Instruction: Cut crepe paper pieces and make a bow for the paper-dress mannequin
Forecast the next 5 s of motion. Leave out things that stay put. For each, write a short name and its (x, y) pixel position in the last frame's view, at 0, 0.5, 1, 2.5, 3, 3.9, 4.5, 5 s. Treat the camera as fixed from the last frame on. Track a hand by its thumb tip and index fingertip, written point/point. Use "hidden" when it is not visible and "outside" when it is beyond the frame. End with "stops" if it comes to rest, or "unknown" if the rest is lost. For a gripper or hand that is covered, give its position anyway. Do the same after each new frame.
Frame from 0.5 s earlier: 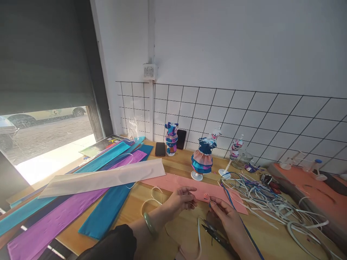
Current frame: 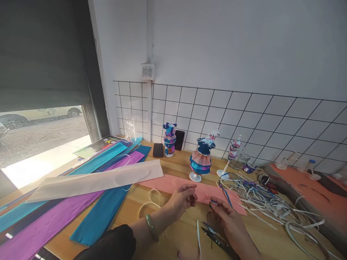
small pleated pink crepe piece with blue edge: (208, 199) (212, 196) (208, 199) (203, 162) stops
left hand: (197, 190)/(197, 188) (203, 169)/(203, 170) (203, 166)/(201, 169) (203, 166)/(202, 168) (203, 165)/(202, 168) (201, 161)/(201, 168) stops
right hand: (212, 204)/(210, 199) (217, 200)/(215, 195) (211, 201)/(210, 197) (203, 163)/(204, 163) (203, 163)/(206, 162) (203, 163)/(204, 163) stops

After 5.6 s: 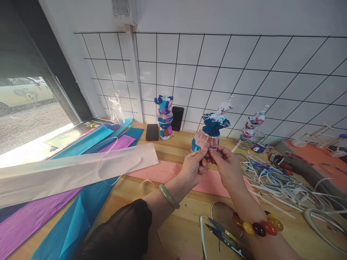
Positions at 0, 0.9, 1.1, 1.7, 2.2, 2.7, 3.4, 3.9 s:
left hand: (207, 146)/(206, 157) (207, 147)/(207, 157) (207, 148)/(205, 157) (207, 148)/(207, 158) (207, 148)/(207, 158) (206, 148)/(204, 157) (203, 148)/(198, 157) (200, 147)/(200, 153)
right hand: (209, 149)/(209, 148) (210, 149)/(210, 150) (212, 147)/(210, 152) (210, 150)/(211, 152) (208, 150)/(211, 152) (213, 148)/(214, 154) (220, 145)/(222, 156) (221, 145)/(225, 158)

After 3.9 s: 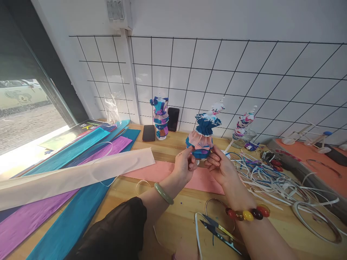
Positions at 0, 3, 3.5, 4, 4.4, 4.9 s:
long white tape backing strip: (197, 232) (197, 232) (197, 232) (197, 232) (145, 240) (181, 198)
tiny purple paper scrap: hidden (160, 252) (160, 252) (160, 252) (167, 240) (176, 223)

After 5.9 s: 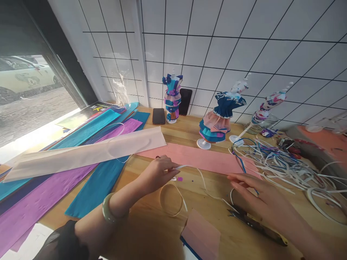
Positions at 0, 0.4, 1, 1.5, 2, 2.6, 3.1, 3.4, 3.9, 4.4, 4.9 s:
black and yellow thread snips: (259, 226) (244, 211) (246, 221) (222, 215) (201, 197) (188, 190) (199, 188) (196, 188) (192, 189) (205, 190) (199, 187)
thin tape roll: (244, 200) (244, 200) (244, 200) (216, 196) (199, 177) (173, 150) (179, 156) (182, 160) (181, 160) (174, 155) (182, 157)
long white tape backing strip: (190, 168) (187, 180) (186, 195) (186, 207) (177, 219) (180, 212) (182, 215) (183, 212) (185, 213) (199, 220) (193, 222)
left hand: (179, 171)/(179, 174) (176, 172)/(174, 171) (177, 203)/(189, 176) (194, 235)/(208, 192) (191, 190)/(194, 183) (179, 164)/(179, 164) (185, 172)/(184, 171) (189, 178)/(189, 178) (188, 177)/(188, 177) (180, 162)/(180, 166) (187, 176)/(188, 175)
right hand: (233, 186)/(227, 180) (280, 244)/(252, 221) (254, 234)/(244, 216) (235, 223)/(219, 213) (217, 201)/(198, 192) (197, 198)/(185, 189) (199, 192)/(195, 179) (196, 194)/(194, 179) (192, 195)/(191, 181) (196, 194)/(196, 181) (199, 191)/(193, 191)

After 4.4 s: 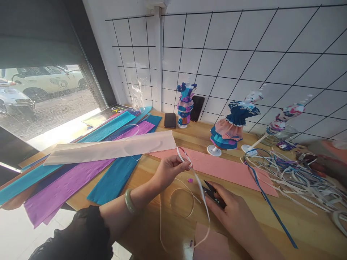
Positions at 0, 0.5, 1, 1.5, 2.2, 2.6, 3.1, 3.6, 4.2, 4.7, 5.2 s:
black and yellow thread snips: (214, 195) (207, 192) (202, 195) (214, 193) (208, 197) (206, 191) (202, 195) (205, 196) (214, 188) (211, 190) (211, 190)
thin tape roll: (184, 157) (191, 160) (191, 161) (185, 158) (189, 160) (187, 158) (197, 168) (192, 162) (190, 161) (216, 171) (251, 194)
long white tape backing strip: (208, 220) (201, 221) (204, 225) (198, 224) (202, 222) (200, 228) (207, 232) (207, 238) (207, 238) (207, 238) (189, 249)
left hand: (191, 164)/(191, 168) (197, 177)/(198, 177) (198, 176)/(198, 177) (192, 163)/(191, 168) (197, 173)/(196, 175) (195, 171)/(195, 172) (202, 187)/(204, 186) (198, 178)/(199, 177) (193, 168)/(194, 169) (200, 204)/(200, 188) (192, 188)/(189, 188)
right hand: (205, 197)/(205, 184) (208, 194)/(201, 194) (203, 193)/(199, 206) (200, 195)/(196, 190) (196, 197)/(194, 203) (210, 189)/(210, 203) (204, 192)/(204, 207) (203, 194)/(208, 210) (215, 189)/(215, 181) (217, 191)/(212, 186) (267, 189)/(267, 193)

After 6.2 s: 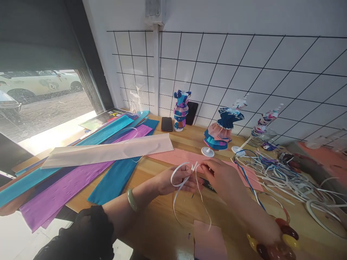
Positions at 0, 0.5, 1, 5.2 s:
long white tape backing strip: (180, 181) (185, 177) (201, 188) (205, 188)
left hand: (193, 170)/(192, 176) (187, 167)/(184, 155) (192, 190)/(193, 158) (188, 179)/(191, 179)
right hand: (205, 167)/(201, 169) (186, 166)/(182, 173) (189, 181)/(183, 180) (206, 180)/(202, 187)

